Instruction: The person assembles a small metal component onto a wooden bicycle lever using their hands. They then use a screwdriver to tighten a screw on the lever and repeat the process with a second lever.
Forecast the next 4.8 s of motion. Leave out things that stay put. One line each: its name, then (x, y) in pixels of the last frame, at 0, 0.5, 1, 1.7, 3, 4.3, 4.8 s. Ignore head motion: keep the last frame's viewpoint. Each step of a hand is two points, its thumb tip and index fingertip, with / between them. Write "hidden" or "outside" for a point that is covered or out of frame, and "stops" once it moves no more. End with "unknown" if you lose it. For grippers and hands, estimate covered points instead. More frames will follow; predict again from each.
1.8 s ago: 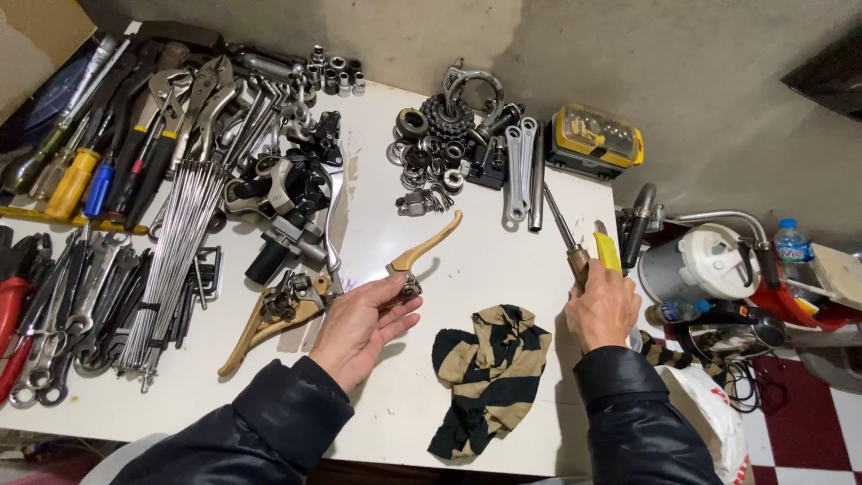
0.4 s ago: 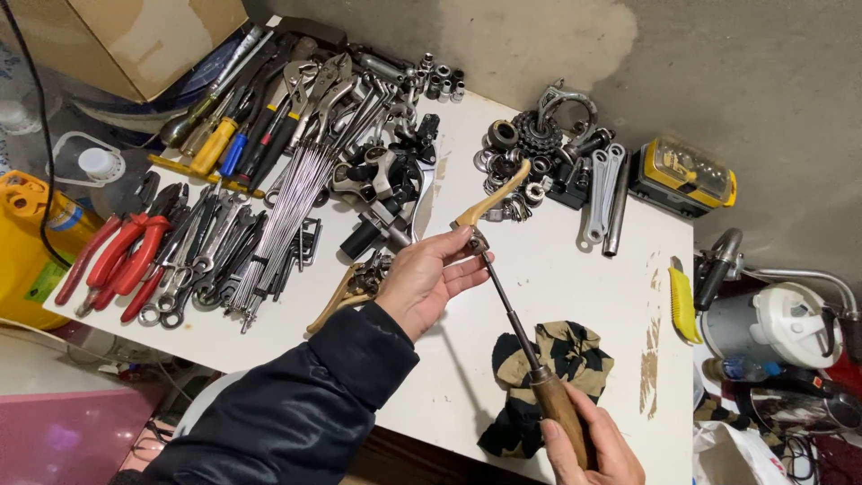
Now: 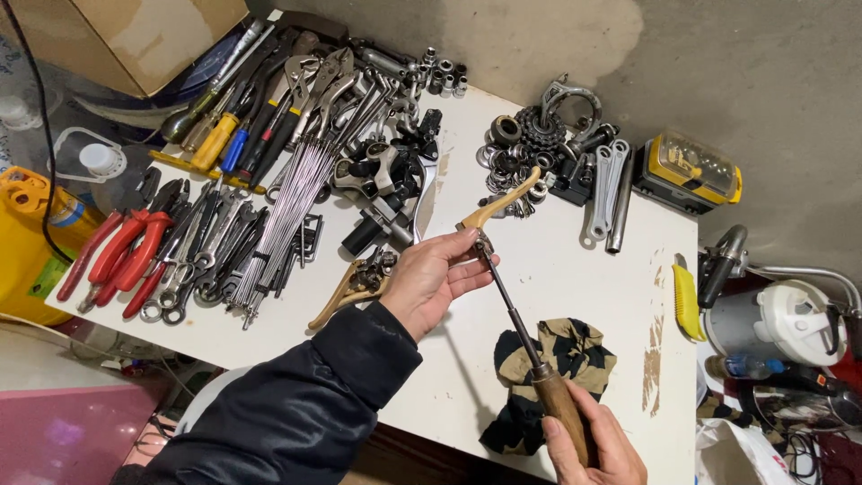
left hand: (475, 232)/(481, 232) (473, 231)/(476, 232) (473, 232)/(479, 233) (471, 234)/(476, 233) (482, 244)/(485, 239) stops
right hand: (549, 416)/(568, 384) (543, 415)/(572, 378) (551, 414)/(571, 380) (550, 412)/(577, 378) (534, 408)/(542, 412) (548, 408)/(522, 429) (539, 413)/(518, 420)

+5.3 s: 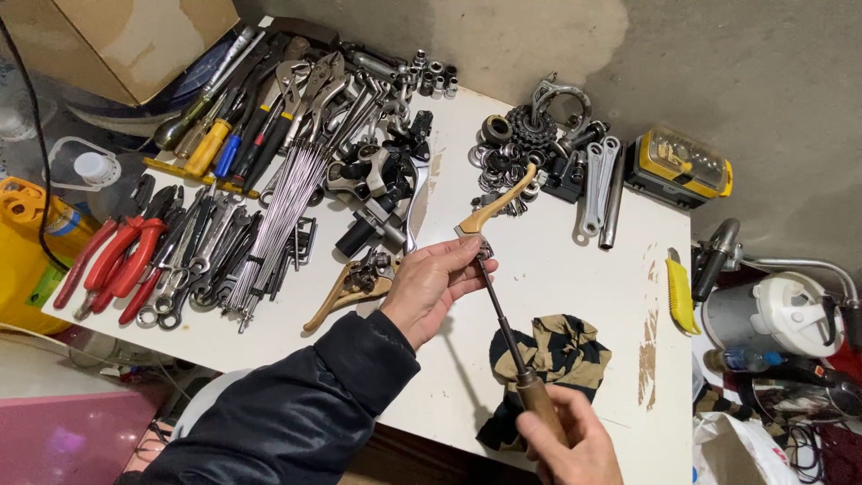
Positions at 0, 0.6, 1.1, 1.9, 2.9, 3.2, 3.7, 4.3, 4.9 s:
right hand: (521, 416)/(531, 394) (539, 414)/(537, 432) (541, 404)/(511, 427) (531, 414)/(535, 428) (536, 405)/(518, 433) (529, 414)/(537, 430) (524, 419)/(518, 423) (534, 417)/(526, 425) (538, 406)/(512, 425)

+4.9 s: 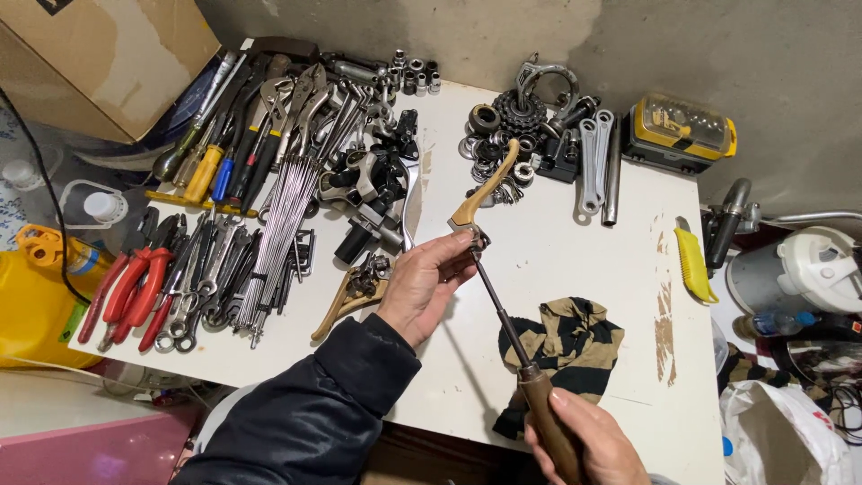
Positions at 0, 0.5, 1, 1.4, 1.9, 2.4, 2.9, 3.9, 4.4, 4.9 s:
right hand: (550, 392)/(526, 413) (536, 403)/(526, 382) (534, 409)/(529, 403) (539, 403)/(531, 397) (527, 416)/(540, 406) (517, 419)/(543, 408) (528, 416)/(547, 399) (526, 412)/(543, 404) (523, 417)/(538, 406) (539, 397)/(522, 404)

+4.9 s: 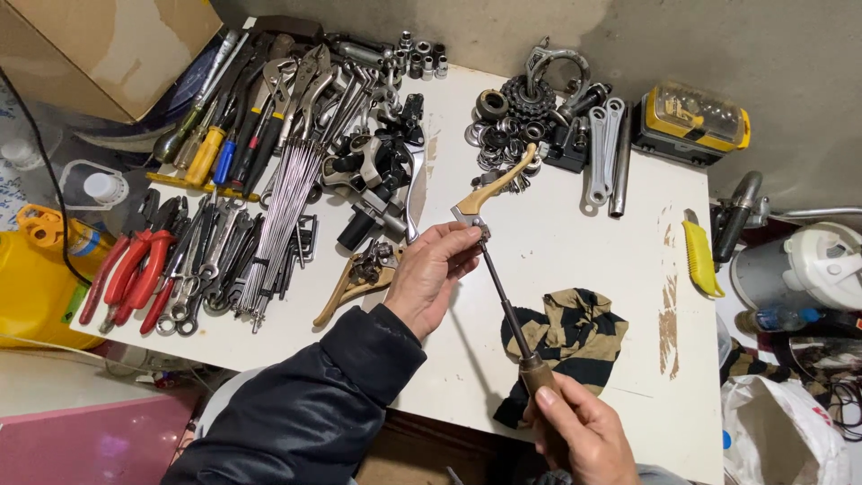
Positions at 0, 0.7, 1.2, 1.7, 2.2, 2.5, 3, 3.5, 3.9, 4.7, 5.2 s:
wooden-handled screwdriver: (529, 360) (534, 364) (528, 367) (531, 369) (556, 352) (589, 324) (567, 311) stops
tan wooden bicycle brake lever: (493, 187) (498, 183) (496, 188) (494, 192) (484, 197) (521, 226) (504, 289) (515, 293) (521, 275) (588, 162) (625, 140)
left hand: (477, 235)/(468, 226) (477, 233)/(470, 223) (476, 233)/(477, 228) (478, 236)/(479, 232) (465, 225)/(452, 219) (492, 248)/(483, 225) (508, 271)/(502, 250) (503, 275)/(500, 265) (496, 264)/(486, 243) (495, 279)/(490, 265) (498, 285)/(494, 272)
right hand: (542, 391)/(524, 397) (555, 388)/(514, 384) (543, 394)/(530, 374) (551, 390)/(517, 382) (562, 382)/(556, 365) (589, 349)/(598, 332) (532, 346)/(556, 305) (504, 334)/(509, 344) (541, 311)/(545, 332) (586, 194)/(575, 200) (630, 163)/(616, 179)

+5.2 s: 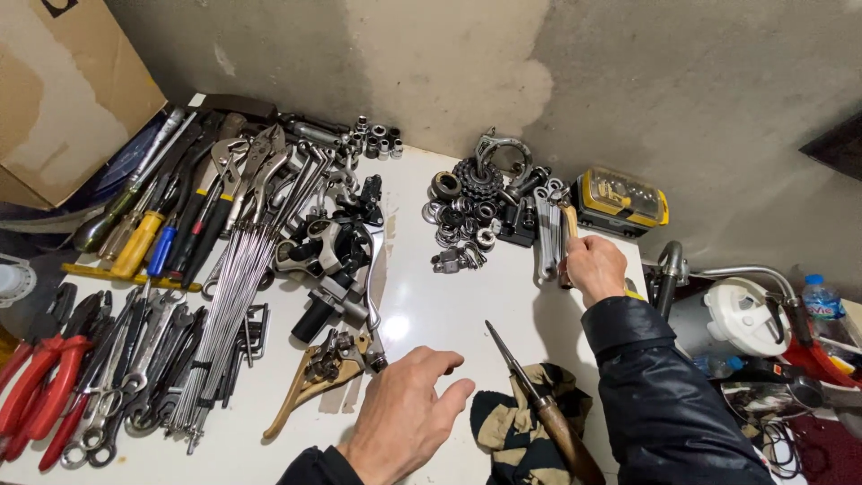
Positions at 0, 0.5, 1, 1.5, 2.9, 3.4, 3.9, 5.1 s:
tan wooden bicycle brake lever: (570, 224) (532, 220) (546, 207) (563, 207) (554, 213) stops
tan wooden bicycle brake lever: (295, 387) (295, 387) (295, 387) (295, 387) (295, 387) (295, 387) (295, 387) (299, 368)
left hand: (468, 381)/(461, 362) (474, 388)/(467, 369) (474, 391)/(466, 374) (472, 396)/(464, 376) (490, 421)/(479, 393) (492, 454)/(475, 426) (457, 455)/(453, 415) (293, 390)/(300, 357)
right hand: (576, 244)/(565, 258) (537, 239)/(528, 251) (551, 221)/(547, 239) (569, 220)/(566, 234) unknown

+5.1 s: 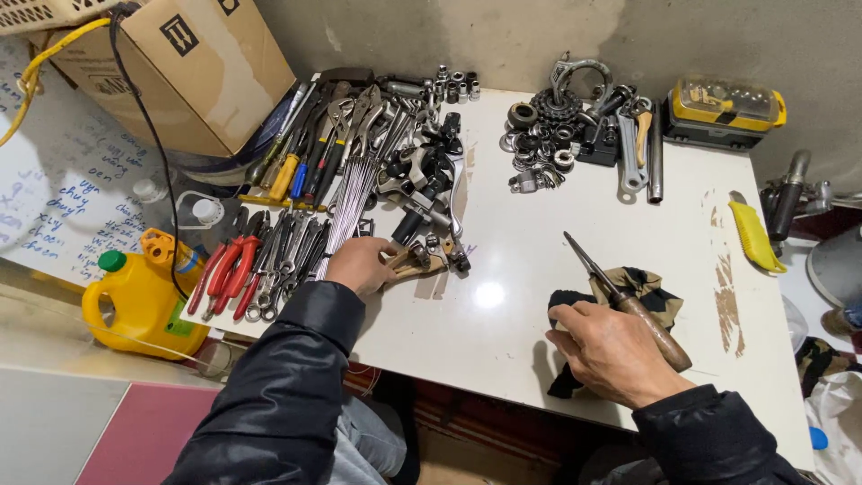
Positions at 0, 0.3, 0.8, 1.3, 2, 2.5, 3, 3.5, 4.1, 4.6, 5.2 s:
tan wooden bicycle brake lever: (397, 259) (408, 257) (416, 261) (460, 264) (526, 288) (514, 322) (540, 285) (548, 293) (544, 280) (538, 266) (490, 224)
left hand: (394, 278)/(399, 256) (404, 261)/(394, 259) (411, 275)/(405, 268) (453, 282)/(459, 287) (527, 292)/(541, 291) (545, 278)/(537, 267) (541, 280)/(524, 275) (538, 285)/(552, 282) (551, 295)/(559, 293) (547, 279)/(557, 282) (495, 224)/(508, 227)
right hand: (554, 334)/(557, 320) (559, 334)/(562, 317) (558, 331)/(561, 315) (540, 312)/(545, 281) (563, 299)/(555, 255) (547, 296)/(551, 275) (548, 298)/(553, 281) (537, 305)/(543, 287) (553, 305)/(562, 298) (574, 319)/(599, 282) (627, 338)/(641, 304)

